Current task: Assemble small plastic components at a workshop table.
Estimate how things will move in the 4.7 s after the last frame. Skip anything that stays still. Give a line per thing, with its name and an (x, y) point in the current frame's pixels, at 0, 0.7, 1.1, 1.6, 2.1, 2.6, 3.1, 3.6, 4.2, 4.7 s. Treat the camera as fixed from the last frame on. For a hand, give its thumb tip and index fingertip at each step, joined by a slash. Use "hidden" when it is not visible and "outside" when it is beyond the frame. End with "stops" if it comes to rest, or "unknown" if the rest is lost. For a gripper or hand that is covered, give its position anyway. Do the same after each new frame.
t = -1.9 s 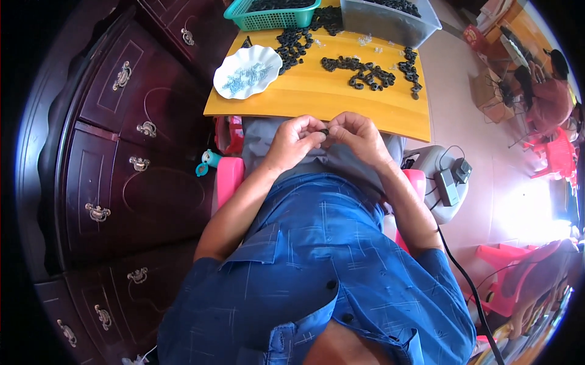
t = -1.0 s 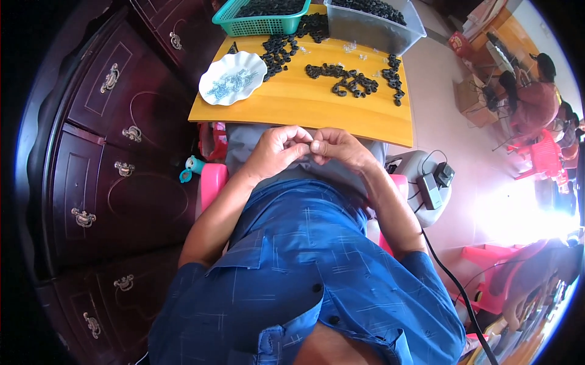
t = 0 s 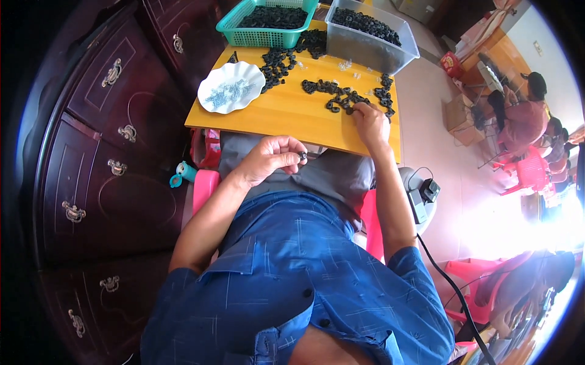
black oval plastic housing: (303, 156) (303, 151) (301, 146) (301, 149) (301, 151) (301, 150) (300, 154) (297, 154) (297, 142) (294, 143)
left hand: (299, 157)/(303, 153) (298, 153)/(303, 149) (295, 147)/(297, 143) (296, 151)/(299, 147) (296, 151)/(299, 147) (295, 151)/(298, 147) (297, 154)/(299, 149) (295, 155)/(296, 152) (298, 152)/(298, 130) (299, 150)/(296, 134)
right hand: (357, 112)/(357, 108) (348, 119)/(352, 119) (314, 143)/(311, 140) (310, 147)/(308, 146) (311, 148)/(308, 147) (310, 150)/(307, 148) (307, 152)/(306, 152) (304, 154)/(305, 154) (303, 143)/(295, 148) (308, 141)/(298, 144)

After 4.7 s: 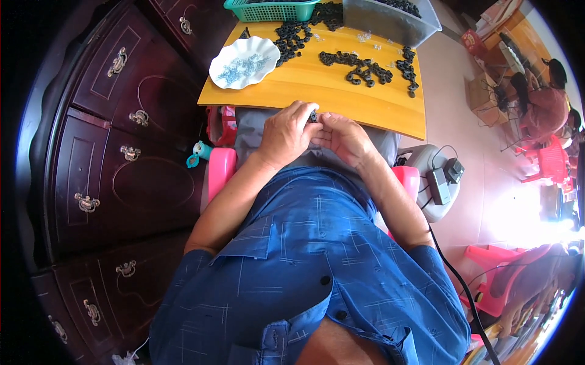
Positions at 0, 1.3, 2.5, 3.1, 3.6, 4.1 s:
black oval plastic housing: hidden hidden hidden hidden (343, 87) (328, 90)
left hand: (318, 124)/(315, 107) (273, 119)/(284, 116) (299, 105)/(303, 103) (301, 106)/(304, 105) (301, 106)/(303, 104) (305, 104)/(307, 100)
right hand: (328, 114)/(317, 117) (343, 105)/(336, 107) (333, 76)/(333, 74) (352, 85)/(352, 81) (349, 85)/(350, 80) (346, 86)/(346, 85)

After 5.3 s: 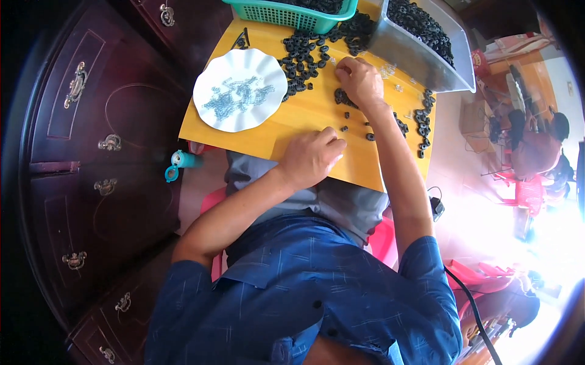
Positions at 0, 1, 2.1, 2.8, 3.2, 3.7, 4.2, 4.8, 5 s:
black oval plastic housing: hidden hidden hidden (328, 124) (329, 126) (329, 129) (331, 133) (332, 135) (327, 129)
left hand: (337, 157)/(340, 147) (338, 160)/(342, 152) (341, 154)/(342, 147) (325, 124)/(323, 117) (326, 126)/(326, 119) (326, 131)/(325, 124) (327, 133)/(326, 128) (328, 132)/(331, 129) (325, 127)/(327, 124)
right hand: (339, 71)/(341, 66) (335, 62)/(334, 59) (363, 71)/(362, 63) (347, 124)/(343, 122) (346, 125)/(342, 123) (345, 129)/(342, 127) (338, 132)/(341, 130) (355, 123)/(355, 128) (363, 120)/(366, 121)

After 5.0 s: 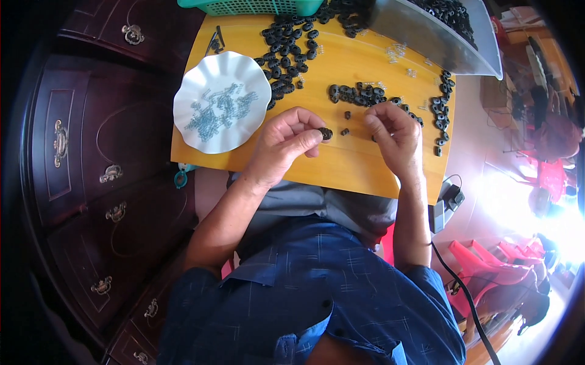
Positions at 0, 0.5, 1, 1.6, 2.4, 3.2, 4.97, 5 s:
small black plastic button insert: (345, 131) (344, 131) (347, 126) (339, 139) (338, 141) (337, 145) hidden hidden
left hand: (320, 135)/(323, 130) (321, 132)/(324, 128) (321, 133)/(324, 128) (322, 141)/(328, 134) (322, 140)/(326, 133) (323, 143)/(327, 136) (328, 144)/(329, 115) (329, 144)/(330, 115)
right hand: (367, 118)/(371, 119) (350, 135)/(351, 127) (353, 132)/(357, 127) (346, 141)/(346, 137) (342, 145)/(343, 141) (340, 148)/(342, 144) (332, 136)/(322, 136) (332, 137)/(322, 138)

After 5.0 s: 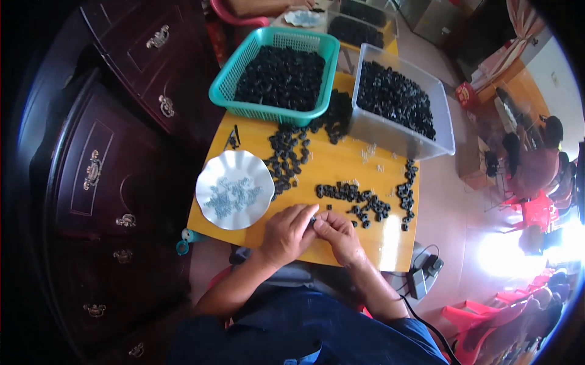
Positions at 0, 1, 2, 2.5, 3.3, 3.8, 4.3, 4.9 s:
black oval plastic housing: (365, 224) (365, 224) (365, 224) (367, 233) (348, 265) (336, 283) (329, 286) (328, 287)
left hand: (316, 227)/(316, 206) (320, 218)/(321, 206) (285, 104)/(290, 78) (348, 229)/(354, 221) (330, 255)/(334, 251) (292, 181)/(289, 175) (291, 176)/(291, 168) (283, 160)/(287, 156)
right hand: (318, 222)/(311, 223) (331, 208)/(316, 208) (312, 223)/(303, 221) (274, 299)/(274, 294) (335, 249)/(320, 254) (324, 257)/(314, 259) (317, 261)/(307, 263) (316, 261)/(306, 263)

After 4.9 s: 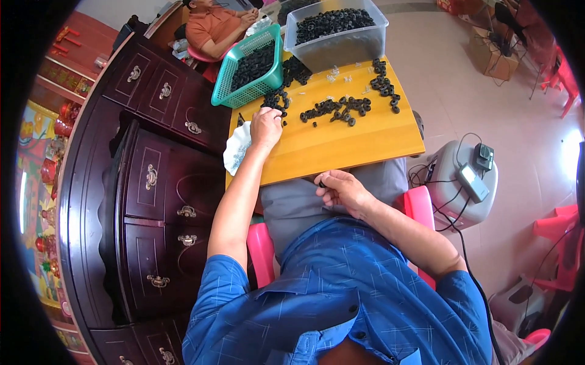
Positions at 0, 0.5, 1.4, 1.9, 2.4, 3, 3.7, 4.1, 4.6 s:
small black plastic button insert: (314, 124) (314, 124) (314, 124) (314, 124) (314, 124) (314, 124) (315, 121) (314, 137) (313, 161)
black oval plastic housing: (322, 183) (324, 175) (331, 162) (320, 174) (317, 176) stops
left hand: (277, 117)/(279, 113) (301, 88)/(302, 84) (304, 133)/(301, 132) (315, 170)/(312, 168) (316, 173)/(313, 170) (318, 170)/(318, 166) (316, 126)/(314, 118) (316, 130)/(311, 127) (309, 159)/(309, 158)
right hand: (323, 176)/(316, 183) (323, 173)/(316, 181) (330, 162)/(326, 162) (329, 167)/(324, 163) (329, 170)/(326, 165) stops

